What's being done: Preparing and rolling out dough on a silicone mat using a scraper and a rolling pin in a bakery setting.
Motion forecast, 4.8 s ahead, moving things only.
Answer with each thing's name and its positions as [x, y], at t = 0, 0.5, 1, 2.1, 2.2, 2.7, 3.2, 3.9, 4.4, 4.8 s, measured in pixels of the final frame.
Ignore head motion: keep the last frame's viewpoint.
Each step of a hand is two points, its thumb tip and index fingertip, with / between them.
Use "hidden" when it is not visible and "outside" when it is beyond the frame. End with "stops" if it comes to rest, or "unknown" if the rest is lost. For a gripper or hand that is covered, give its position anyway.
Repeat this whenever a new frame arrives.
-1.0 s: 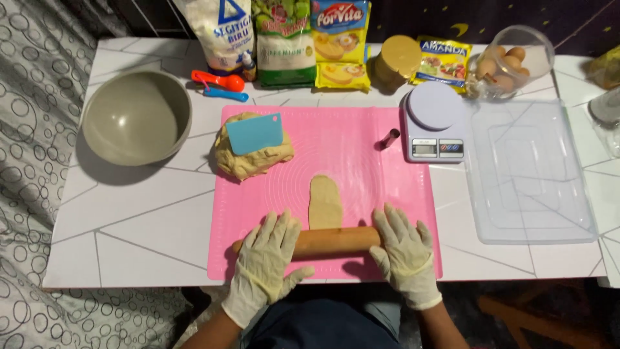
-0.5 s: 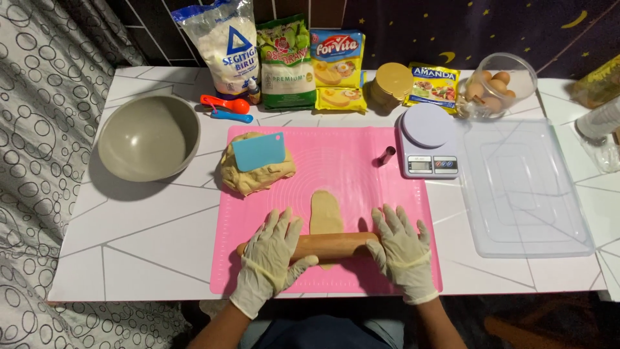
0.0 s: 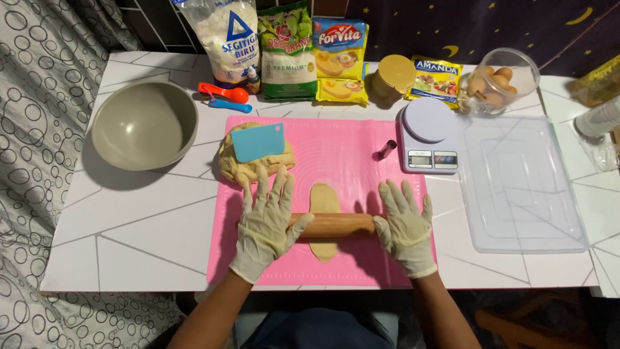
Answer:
wooden rolling pin: [324, 225] [323, 209] [321, 207] [322, 201] [321, 197] [320, 181] [321, 194] [322, 213] [322, 227] [324, 245]
left hand: [312, 222]/[292, 177] [314, 211]/[295, 170] [312, 226]/[300, 188] [316, 222]/[301, 178] [317, 209]/[300, 165] [307, 168]/[297, 138] [315, 203]/[300, 167] [313, 212]/[303, 182] [312, 211]/[302, 189] [312, 242]/[303, 212]
right hand: [374, 218]/[381, 186] [368, 202]/[379, 173] [361, 215]/[372, 181] [356, 209]/[371, 172] [355, 195]/[370, 160] [348, 165]/[358, 135] [355, 194]/[364, 164] [364, 204]/[368, 180] [369, 210]/[375, 188] [368, 243]/[373, 214]

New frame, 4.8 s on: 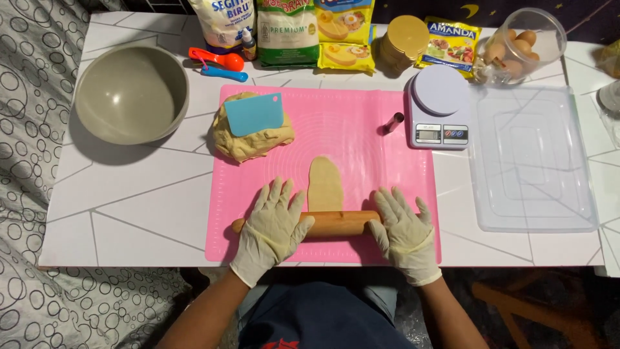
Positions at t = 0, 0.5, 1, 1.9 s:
wooden rolling pin: [324, 224] [325, 243] [326, 254] [200, 149]
left hand: [311, 221]/[302, 190] [312, 256]/[303, 224] [305, 254]/[295, 228] [216, 185]/[192, 194]
right hand: [369, 222]/[375, 193] [374, 250]/[380, 227] [376, 256]/[377, 234] [380, 234]/[392, 209]

